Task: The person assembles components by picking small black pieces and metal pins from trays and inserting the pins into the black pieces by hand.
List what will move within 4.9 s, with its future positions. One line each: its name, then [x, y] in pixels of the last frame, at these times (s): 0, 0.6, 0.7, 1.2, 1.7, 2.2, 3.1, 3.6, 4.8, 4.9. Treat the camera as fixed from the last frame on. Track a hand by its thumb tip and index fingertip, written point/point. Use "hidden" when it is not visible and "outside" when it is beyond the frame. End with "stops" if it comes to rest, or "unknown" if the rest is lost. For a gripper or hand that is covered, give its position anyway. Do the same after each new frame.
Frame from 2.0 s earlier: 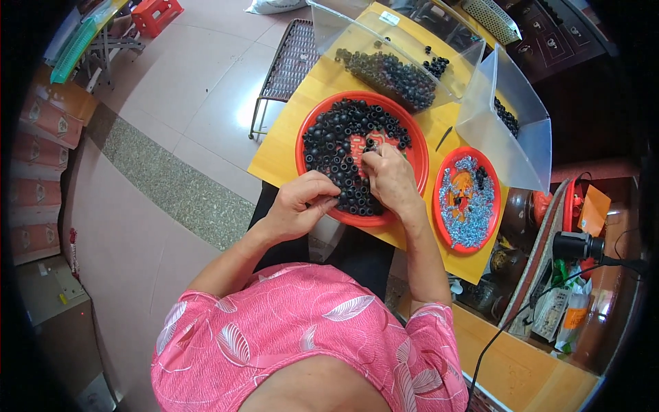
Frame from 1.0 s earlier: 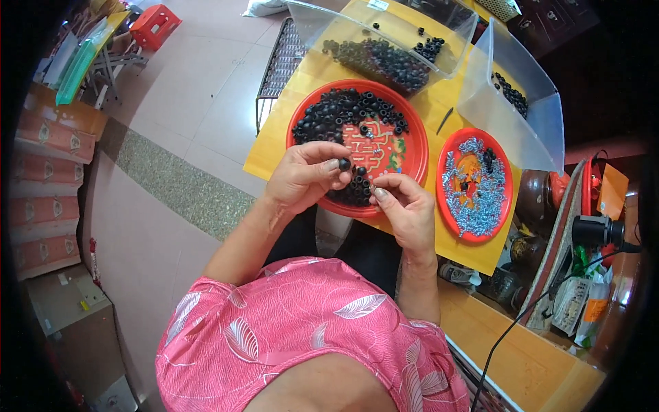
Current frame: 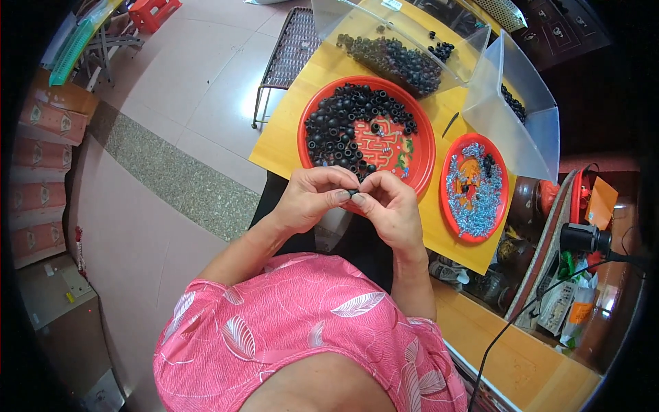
black round plastic shell: [352, 194] [327, 178] [326, 180] [319, 185] [320, 186] [336, 180] [360, 194] [356, 199] hidden hidden
small black plastic insert: hidden hidden hidden hidden hidden [378, 165] [367, 196] [361, 200] hidden hidden
left hand: [346, 197]/[352, 188] [316, 172]/[327, 166] [314, 174]/[326, 167] [307, 181]/[320, 176] [309, 179]/[322, 174] [322, 173]/[339, 168] [355, 198]/[361, 183] [353, 205]/[361, 193] [351, 208]/[356, 193] [349, 208]/[353, 194]
right hand: [355, 196]/[360, 189] [368, 136]/[366, 128] [363, 132]/[362, 125] [362, 122]/[364, 121] [358, 127]/[363, 118] [385, 165]/[378, 154] [374, 200]/[376, 190] [369, 204]/[369, 193] [505, 130]/[495, 120] [440, 141]/[437, 133]

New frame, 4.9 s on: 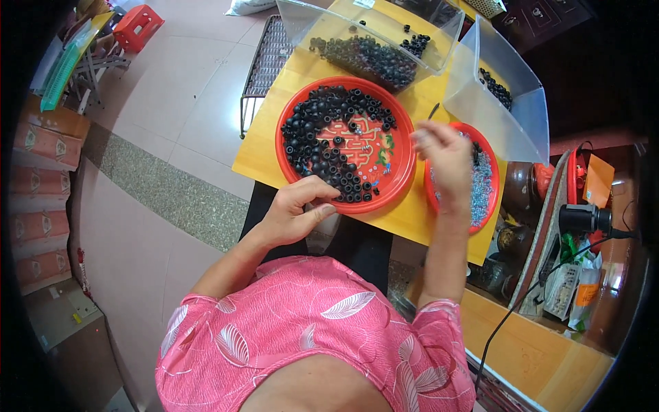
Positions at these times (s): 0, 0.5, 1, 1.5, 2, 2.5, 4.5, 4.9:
small metal pin: hidden hidden [368, 162] [379, 146] [377, 130] [377, 129] [398, 127] [390, 130]
left hand: [331, 209]/[335, 194] [330, 209]/[335, 196] [363, 166]/[367, 154] [373, 150]/[377, 145] [372, 134]/[374, 129] [373, 126]/[376, 123] [312, 254]/[311, 253] [326, 253]/[326, 252]
right hand: [420, 133]/[417, 126] [360, 135]/[367, 127] [371, 165]/[368, 154] [384, 151]/[375, 151] [382, 133]/[377, 130] [382, 137]/[379, 132] [398, 128]/[396, 127] [393, 135]/[393, 132]

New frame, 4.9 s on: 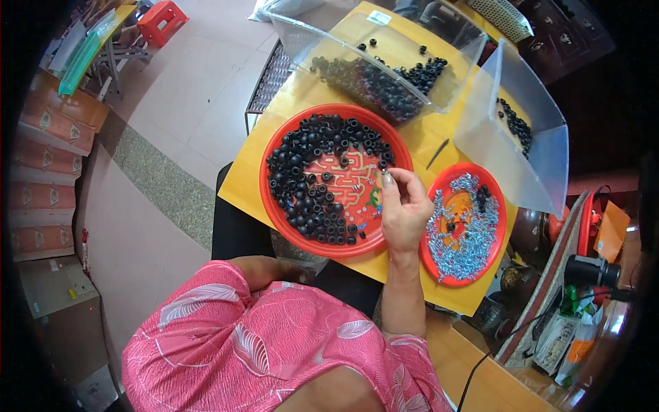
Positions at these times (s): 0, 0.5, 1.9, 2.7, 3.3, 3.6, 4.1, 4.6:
small metal pin: [385, 171] [369, 202] [370, 169] [352, 194] [299, 220] hidden hidden hidden
black round plastic shell: hidden hidden hidden [305, 199] [292, 222] [289, 214] [280, 211] [278, 209]
left hand: [318, 278]/[318, 276] [331, 247]/[331, 244] [329, 155]/[335, 147] [306, 206]/[305, 185] [290, 229]/[294, 216] [286, 214]/[291, 204] [272, 211]/[282, 202] [271, 214]/[280, 199]
right hand: [388, 178]/[389, 173] [371, 204]/[375, 194] [374, 174]/[372, 169] [357, 196]/[358, 186] [304, 224]/[302, 213] [292, 233]/[291, 207] [344, 158]/[340, 154] [342, 159]/[340, 153]

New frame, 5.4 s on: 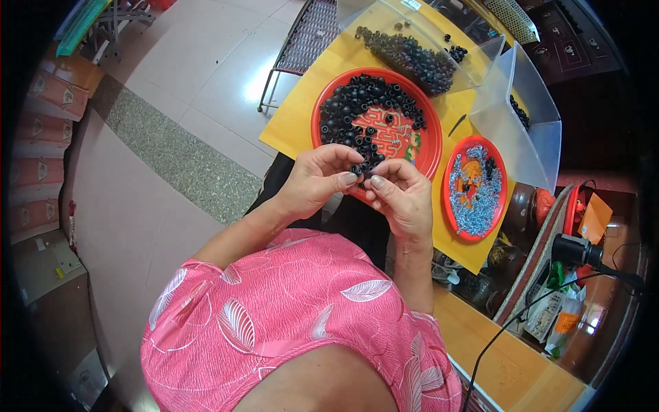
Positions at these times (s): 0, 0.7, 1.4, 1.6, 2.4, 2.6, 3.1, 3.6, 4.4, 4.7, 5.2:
black round plastic shell: [357, 172] [360, 169] [359, 167] [356, 163] [352, 161] [351, 162] [353, 167] [354, 171] [360, 200] [367, 184] hidden
small black plastic insert: [369, 177] [369, 169] [368, 166] [373, 164] [377, 172] [377, 168] [370, 167] [360, 173] hidden hidden hidden
left hand: [353, 176]/[359, 162] [356, 176]/[363, 162] [352, 171]/[364, 160] [350, 167]/[361, 156] [346, 166]/[357, 153] [345, 166]/[354, 152] [349, 172]/[356, 157] [350, 175]/[358, 164] [358, 206]/[367, 196] [355, 196]/[368, 173] [343, 182]/[352, 166]
right hand: [376, 178]/[376, 170] [373, 170]/[374, 169] [372, 164]/[369, 160] [379, 165]/[373, 157] [387, 171]/[375, 162] [387, 166]/[375, 154] [379, 167]/[375, 159] [367, 175]/[367, 166] [368, 201]/[359, 189] [376, 190]/[370, 180] [430, 135]/[429, 126]

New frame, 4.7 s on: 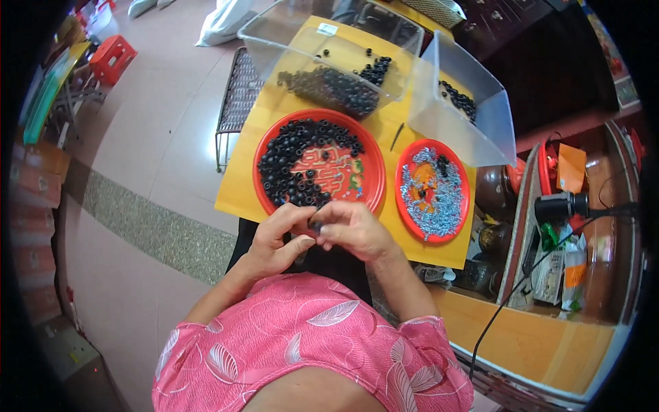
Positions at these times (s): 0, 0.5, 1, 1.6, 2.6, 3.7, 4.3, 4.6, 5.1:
black round plastic shell: [325, 156] [325, 156] [325, 156] [325, 156] [325, 156] [319, 172] [305, 214] [305, 223] [300, 213]
small metal pin: hidden hidden hidden hidden hidden [345, 151] [313, 219] hidden hidden
left hand: [309, 239]/[313, 216] [297, 229]/[298, 212] [297, 230]/[297, 215] [292, 230]/[294, 217] [303, 230]/[304, 219] [316, 177]/[319, 167] [300, 219]/[301, 202] [305, 229]/[307, 216] [298, 224]/[299, 210]
right hand: [325, 229]/[318, 221] [366, 158]/[364, 149] [320, 174]/[316, 167] [456, 133]/[464, 127] [351, 151]/[350, 148] [350, 151]/[348, 147] [317, 215]/[315, 211] [312, 223]/[314, 219] [344, 153]/[344, 146]

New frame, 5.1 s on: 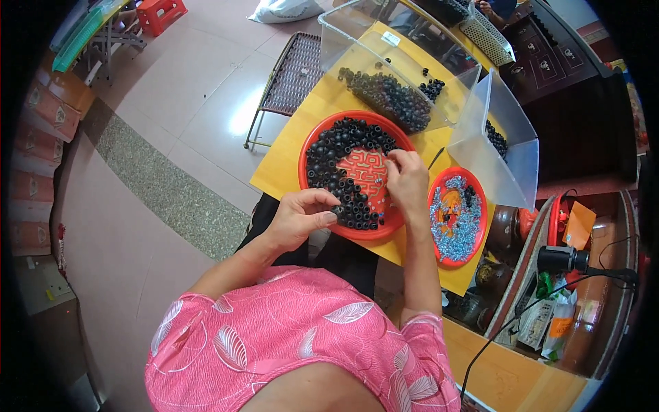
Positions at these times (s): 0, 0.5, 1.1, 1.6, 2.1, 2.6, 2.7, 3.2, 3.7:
black round plastic shell: [338, 209] [333, 210] [344, 217] [345, 217] [344, 218] [345, 222] [345, 222] [344, 233] [345, 239]
small black plastic insert: hidden hidden [362, 225] [356, 227] [362, 220] [353, 222] [351, 223] [349, 234] hidden
left hand: [333, 219]/[337, 206] [329, 217]/[335, 204] [340, 222]/[343, 208] [340, 223]/[344, 210] [339, 225]/[344, 208] [342, 228]/[346, 216] [342, 228]/[346, 218] [343, 238]/[346, 228] [342, 246]/[348, 234]
right hand: [388, 162]/[389, 156] [381, 161]/[384, 161] [367, 227]/[366, 219] [362, 235]/[359, 219] [371, 219]/[366, 212] [359, 223]/[358, 217] [357, 223]/[356, 218] [354, 233]/[343, 225] [350, 238]/[339, 234]

